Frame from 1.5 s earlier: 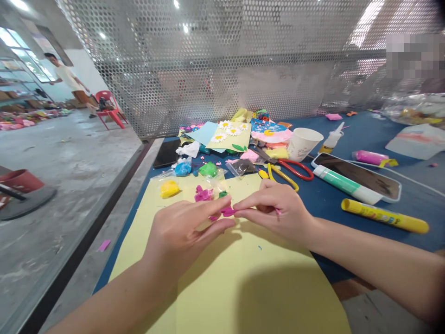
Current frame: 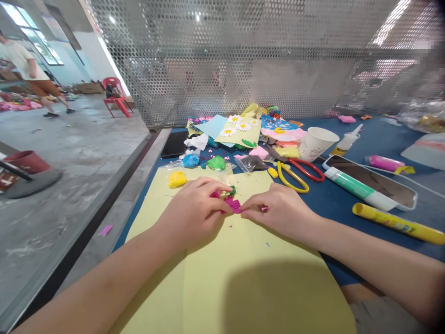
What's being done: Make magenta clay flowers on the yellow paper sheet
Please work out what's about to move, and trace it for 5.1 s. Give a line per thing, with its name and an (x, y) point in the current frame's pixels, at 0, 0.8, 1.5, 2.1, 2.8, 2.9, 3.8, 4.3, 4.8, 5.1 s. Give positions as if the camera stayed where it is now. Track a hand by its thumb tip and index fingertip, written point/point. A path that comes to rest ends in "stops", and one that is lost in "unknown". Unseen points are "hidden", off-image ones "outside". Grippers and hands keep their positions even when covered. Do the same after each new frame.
pink plastic sculpting tool: (264, 209) (269, 207) (256, 206) (252, 181) (259, 192) (265, 191) (268, 189) (261, 201) (263, 182) (263, 177)
clear plastic bag of magenta clay: (216, 194) (216, 194) (213, 189) (212, 180) (233, 193) (237, 196) (241, 197) (236, 205) (237, 192) (232, 188)
left hand: (221, 206)/(233, 214) (221, 205)/(233, 213) (213, 187)/(214, 177) (213, 183)/(215, 166) (223, 193)/(229, 178) (226, 196)/(232, 183) (228, 199)/(238, 190) (229, 201)/(243, 200) (226, 196)/(235, 198) (224, 193)/(234, 195)
right hand: (243, 209)/(241, 212) (253, 201)/(250, 211) (254, 189)/(249, 208) (261, 167)/(246, 184) (261, 175)/(244, 193) (265, 172)/(251, 196) (276, 165)/(259, 194) (262, 183)/(250, 208) (270, 163)/(258, 178) (270, 159)/(258, 174)

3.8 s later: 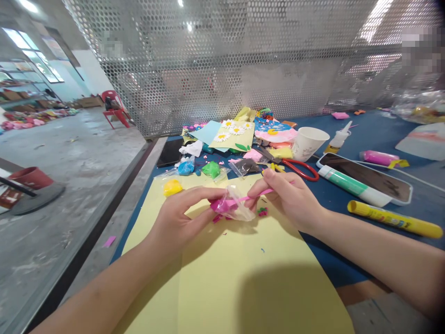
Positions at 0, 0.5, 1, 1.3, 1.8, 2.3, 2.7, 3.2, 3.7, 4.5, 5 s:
pink plastic sculpting tool: (256, 195) (249, 207) (251, 187) (252, 183) (258, 174) (251, 185) (247, 193) (245, 204) (248, 187) (248, 196) (250, 190)
clear plastic bag of magenta clay: (228, 205) (225, 213) (226, 200) (222, 196) (217, 189) (197, 191) (200, 191) (205, 191) stops
small magenta clay petal: hidden hidden hidden hidden (228, 173) (222, 188) (217, 198) (215, 194) (213, 191) (218, 202) (216, 195)
left hand: (220, 206)/(229, 197) (220, 209)/(234, 207) (217, 204)/(226, 205) (216, 200)/(226, 202) (211, 194)/(220, 196) (203, 188)/(204, 170) (221, 203)/(222, 196) (226, 208)/(218, 213) (211, 194)/(217, 191) (221, 204)/(224, 195) (215, 197)/(220, 195)
right hand: (262, 171)/(249, 200) (249, 190)/(240, 215) (257, 168)/(247, 184) (258, 165)/(247, 180) (264, 157)/(254, 170) (259, 168)/(247, 185) (252, 177)/(242, 192) (241, 203)/(230, 208) (251, 179)/(241, 188) (243, 191)/(234, 207) (251, 181)/(245, 203)

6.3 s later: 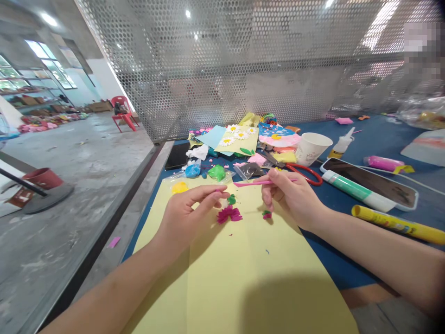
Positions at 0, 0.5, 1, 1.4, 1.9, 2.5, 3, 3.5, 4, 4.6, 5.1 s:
pink plastic sculpting tool: (263, 183) (262, 183) (266, 190) (264, 200) (267, 203) (278, 209) (277, 212) (279, 211) (285, 212) (281, 208) (279, 206)
small magenta clay petal: (225, 199) (228, 202) (227, 206) (229, 207) (232, 209) stops
left hand: (221, 193)/(228, 191) (225, 201)/(228, 202) (235, 208)/(233, 211) (234, 208)/(236, 210) (236, 210)/(237, 210) (234, 214)/(242, 205) (230, 212)/(241, 208) (229, 210)/(242, 206) (231, 211)/(243, 208) stops
right hand: (269, 171)/(271, 200) (260, 179)/(256, 189) (262, 188)/(255, 198) (257, 200)/(250, 209) (260, 203)/(251, 212) (271, 210)/(261, 222) (267, 217)/(261, 226) (271, 214)/(266, 227) (277, 213)/(271, 227) (273, 208)/(266, 222) (271, 206)/(263, 218)

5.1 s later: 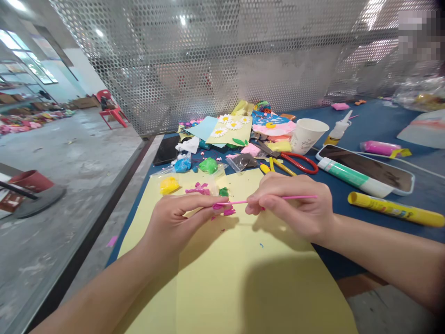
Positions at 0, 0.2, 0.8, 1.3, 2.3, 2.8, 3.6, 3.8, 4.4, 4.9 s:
pink plastic sculpting tool: (268, 199) (266, 197) (266, 200) (267, 198) (267, 175) (265, 177) (259, 179) (259, 178) (254, 188) (252, 191)
small magenta clay petal: (218, 206) (218, 205) (218, 206) (217, 205) (205, 197) (210, 202) (208, 188) (209, 190) (214, 194) (220, 201)
left hand: (218, 204)/(229, 204) (218, 206)/(230, 205) (221, 203)/(230, 204) (217, 205)/(229, 203) (219, 197)/(214, 201) (223, 203)/(215, 205) (212, 188)/(218, 184) (219, 196)/(220, 205) (220, 198)/(224, 194) (223, 200)/(224, 199)
right hand: (260, 200)/(251, 213) (258, 197)/(249, 209) (257, 201)/(248, 214) (257, 200)/(250, 214) (264, 171)/(254, 182) (261, 173)/(253, 185) (257, 177)/(250, 188) (257, 176)/(250, 188) (250, 191)/(233, 193) (246, 194)/(231, 200)

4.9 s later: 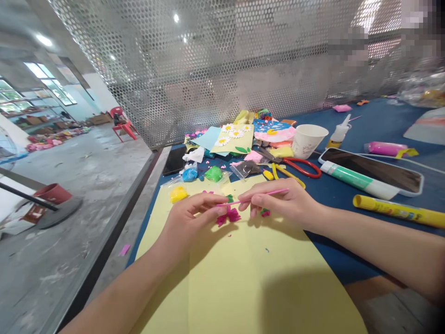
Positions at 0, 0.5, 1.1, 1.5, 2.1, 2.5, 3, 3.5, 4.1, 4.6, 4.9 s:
pink plastic sculpting tool: (254, 198) (260, 185) (258, 184) (258, 184) (260, 184) (261, 184) (265, 175) (248, 193) (252, 190) (253, 186) (253, 186)
left hand: (228, 207)/(229, 206) (224, 205)/(227, 211) (232, 218)/(230, 223) (220, 209)/(233, 200) (230, 213)/(231, 215) (232, 215)/(234, 217) (228, 213)/(232, 212) (240, 222)/(231, 220) (236, 219)/(234, 211) stops
right hand: (249, 200)/(236, 206) (257, 182)/(247, 189) (255, 186)/(244, 187) (255, 185)/(244, 188) (256, 185)/(245, 187) (255, 185)/(245, 189) (258, 178)/(242, 178) (236, 224)/(234, 218) (239, 212)/(238, 211) stops

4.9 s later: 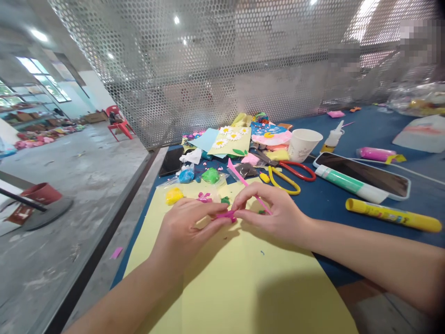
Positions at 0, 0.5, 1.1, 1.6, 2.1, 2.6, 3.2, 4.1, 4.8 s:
pink plastic sculpting tool: (249, 188) (250, 188) (249, 188) (248, 188) (239, 199) (224, 205) (224, 205) (231, 225) hidden
left hand: (231, 219)/(229, 212) (228, 217)/(228, 217) (230, 220)/(231, 218) (232, 221)/(230, 218) (198, 196)/(209, 188) (202, 195)/(210, 189) (204, 216)/(222, 230) (204, 208)/(219, 216) (208, 207)/(219, 210)
right hand: (235, 214)/(237, 213) (236, 212)/(237, 211) (235, 215)/(240, 217) (235, 216)/(240, 217) (232, 220)/(229, 223) (230, 221)/(223, 230) (230, 222)/(224, 232) (237, 206)/(237, 233) (232, 223)/(241, 237)

